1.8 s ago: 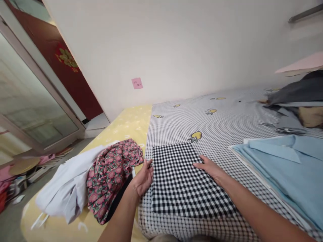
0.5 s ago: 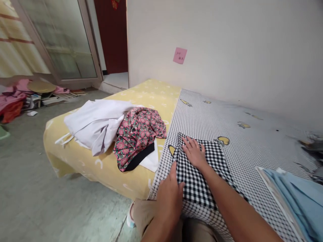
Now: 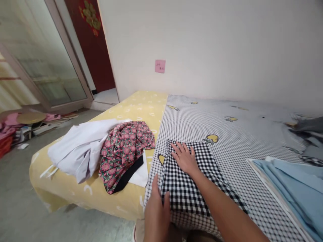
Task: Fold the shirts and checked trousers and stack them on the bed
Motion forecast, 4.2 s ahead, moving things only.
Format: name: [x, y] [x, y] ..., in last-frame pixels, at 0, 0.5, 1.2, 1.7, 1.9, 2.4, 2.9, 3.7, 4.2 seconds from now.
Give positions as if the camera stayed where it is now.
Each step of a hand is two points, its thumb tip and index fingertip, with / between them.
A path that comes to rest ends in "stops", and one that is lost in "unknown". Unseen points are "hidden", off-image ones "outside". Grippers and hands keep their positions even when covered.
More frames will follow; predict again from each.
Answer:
left hand: [165, 190]/[155, 175] [189, 159]/[185, 148] [186, 160]/[177, 148] [184, 161]/[182, 150] [185, 159]/[177, 147] [184, 160]/[177, 148] [183, 160]/[178, 149] [177, 167]/[173, 155] [161, 181]/[160, 168]

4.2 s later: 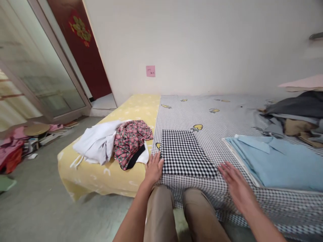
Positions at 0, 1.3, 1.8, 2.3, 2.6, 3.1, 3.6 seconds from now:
black-and-white checked trousers: [184, 153] [220, 185] [221, 189] [223, 186] [198, 159] [194, 156] [197, 154]
left hand: [160, 160]/[159, 153] [168, 199]/[184, 200] [180, 189]/[179, 185] [184, 183]/[191, 181] [163, 155]/[166, 152] [175, 165]/[178, 168] [168, 165]/[175, 167]
right hand: [230, 169]/[224, 164] [232, 183]/[222, 176] [238, 200]/[231, 194] [248, 201]/[238, 190] [217, 152]/[208, 151] [232, 156]/[230, 145] [184, 159]/[179, 149]

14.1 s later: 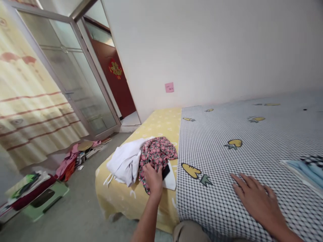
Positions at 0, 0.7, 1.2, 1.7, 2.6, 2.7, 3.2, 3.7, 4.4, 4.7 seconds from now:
pink floral shirt with black collar: [156, 158] [225, 206] [228, 211] [229, 210] outside outside outside outside outside [233, 241]
left hand: [159, 166]/[155, 166] outside outside [201, 240]/[197, 230] unknown

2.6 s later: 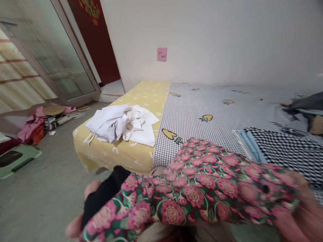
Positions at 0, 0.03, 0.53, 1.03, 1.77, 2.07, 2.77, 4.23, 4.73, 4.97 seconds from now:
pink floral shirt with black collar: [202, 188] [204, 192] [194, 185] [190, 181] [195, 194] [182, 174] [188, 173] [199, 132] [242, 183] [192, 153]
right hand: [281, 181]/[269, 162] [289, 185]/[279, 160] [234, 176]/[242, 168] [226, 211]/[231, 196] [244, 191]/[238, 191] [222, 173]/[222, 173] [193, 179]/[201, 169] unknown

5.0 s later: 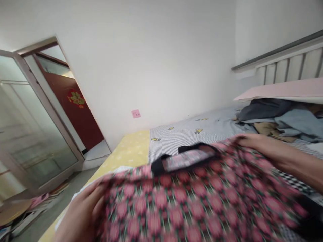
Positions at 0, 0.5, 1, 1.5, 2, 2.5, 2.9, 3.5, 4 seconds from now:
pink floral shirt with black collar: [194, 205] [194, 207] [203, 205] [191, 202] [194, 213] [193, 206] [193, 206] [187, 195] [185, 192]
right hand: [229, 142]/[228, 141] [210, 172]/[206, 165] [259, 222]/[260, 217] [251, 229]/[251, 229] unknown

